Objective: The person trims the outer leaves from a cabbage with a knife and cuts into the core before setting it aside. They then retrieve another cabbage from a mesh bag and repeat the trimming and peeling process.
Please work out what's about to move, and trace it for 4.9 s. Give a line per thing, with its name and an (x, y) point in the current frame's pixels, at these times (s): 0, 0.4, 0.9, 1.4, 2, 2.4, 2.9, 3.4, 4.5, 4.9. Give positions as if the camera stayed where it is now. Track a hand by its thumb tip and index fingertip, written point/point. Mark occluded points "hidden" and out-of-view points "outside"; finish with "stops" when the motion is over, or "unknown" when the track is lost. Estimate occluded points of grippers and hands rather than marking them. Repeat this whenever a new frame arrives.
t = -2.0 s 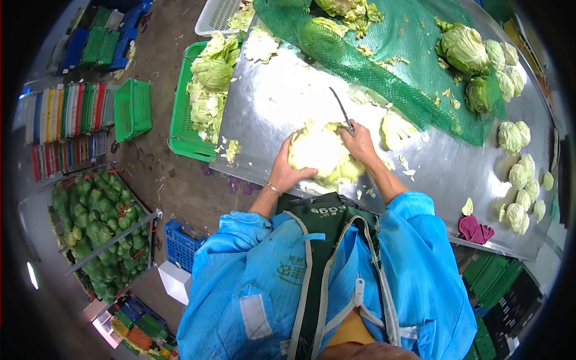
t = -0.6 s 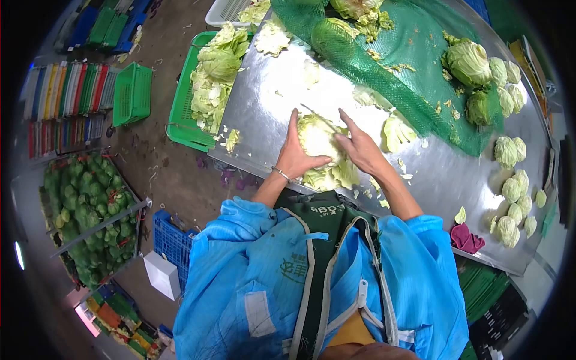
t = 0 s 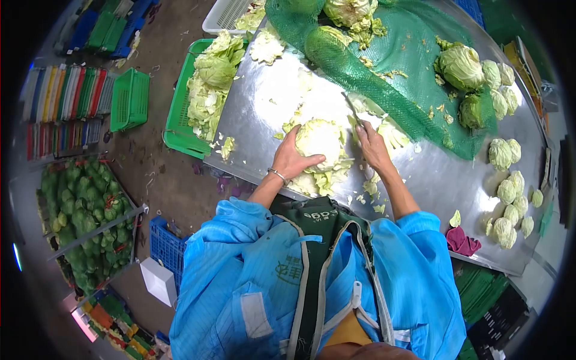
pale green cabbage: (319, 144) (324, 146) (319, 147) (317, 145) (321, 150) (312, 152) (316, 148) (315, 155) (297, 151) (311, 148)
curved knife: (355, 112) (347, 116) (372, 121) (324, 143) (347, 117) (365, 121) (315, 128) (319, 125) (341, 109) (321, 130)
left hand: (321, 158)/(297, 127) (323, 165)/(304, 125) (324, 169)/(298, 127) (328, 162)/(296, 126) (324, 173)/(305, 129) (322, 168)/(293, 132) (330, 165)/(306, 127) (322, 176)/(303, 133) (296, 149)/(283, 133) (309, 134)/(295, 137)
right hand: (355, 128)/(357, 123) (349, 125)/(351, 120) (366, 137)/(376, 122) (335, 156)/(341, 135) (353, 127)/(354, 127) (365, 133)/(371, 124) (328, 140)/(330, 128) (316, 150)/(323, 131) (333, 125)/(340, 115) (316, 152)/(325, 127)

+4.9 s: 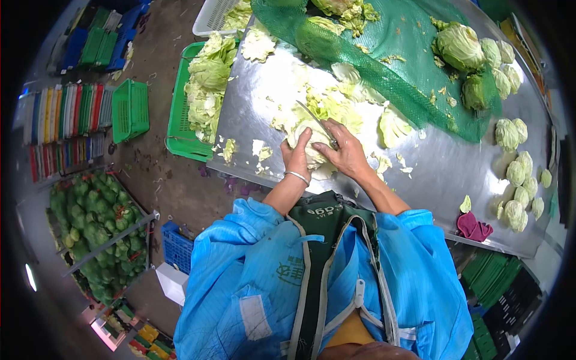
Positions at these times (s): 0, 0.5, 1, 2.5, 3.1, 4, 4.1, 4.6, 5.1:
curved knife: (320, 124) (332, 114) (337, 119) (339, 117) (348, 116) (355, 118) (358, 115) (359, 129) (318, 148)
left hand: (308, 129)/(296, 133) (312, 133)/(294, 136) (315, 138)/(296, 137) (329, 161)/(306, 128) (313, 142)/(297, 138) (308, 149)/(302, 134) (312, 153)/(297, 130) (281, 135)/(312, 132) (292, 135)/(317, 138)
right hand: (316, 147)/(324, 121) (324, 144)/(335, 117) (331, 144)/(338, 125) (337, 134)/(342, 132) (333, 142)/(339, 129) (345, 141)/(342, 139) (346, 138)/(344, 139) (343, 154)/(358, 122) (330, 157)/(334, 126)

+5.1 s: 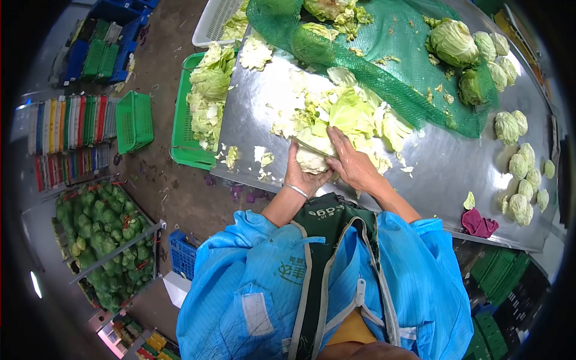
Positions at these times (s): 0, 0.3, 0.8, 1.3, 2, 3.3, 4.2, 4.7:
curved knife: (317, 151) (332, 128) (336, 122) (352, 121) (341, 112) (358, 116) (337, 152) (321, 135)
left hand: (291, 140)/(316, 142) (297, 136)/(319, 141) (294, 145)/(314, 146) (300, 153)/(294, 130) (320, 172)/(292, 127) (291, 152)/(304, 131) (289, 133)/(311, 138) (294, 127)/(311, 132)
right hand: (328, 160)/(331, 129) (334, 139)/(334, 120) (329, 149)/(338, 119) (338, 154)/(347, 126) (331, 143)/(332, 129) (346, 151)/(350, 124) (331, 156)/(334, 132) (327, 144)/(329, 124)

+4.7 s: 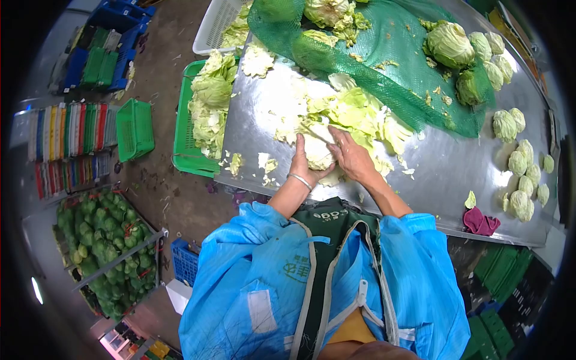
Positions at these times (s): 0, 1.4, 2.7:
pale green cabbage: (318, 148) (280, 147) (433, 172)
curved knife: (324, 140) (360, 105) hidden
left hand: (297, 133)/(314, 138) (299, 163)/(292, 136) (412, 188)/(428, 171)
right hand: (330, 149)/(332, 129) (346, 133)/(355, 120) (448, 182)/(441, 174)

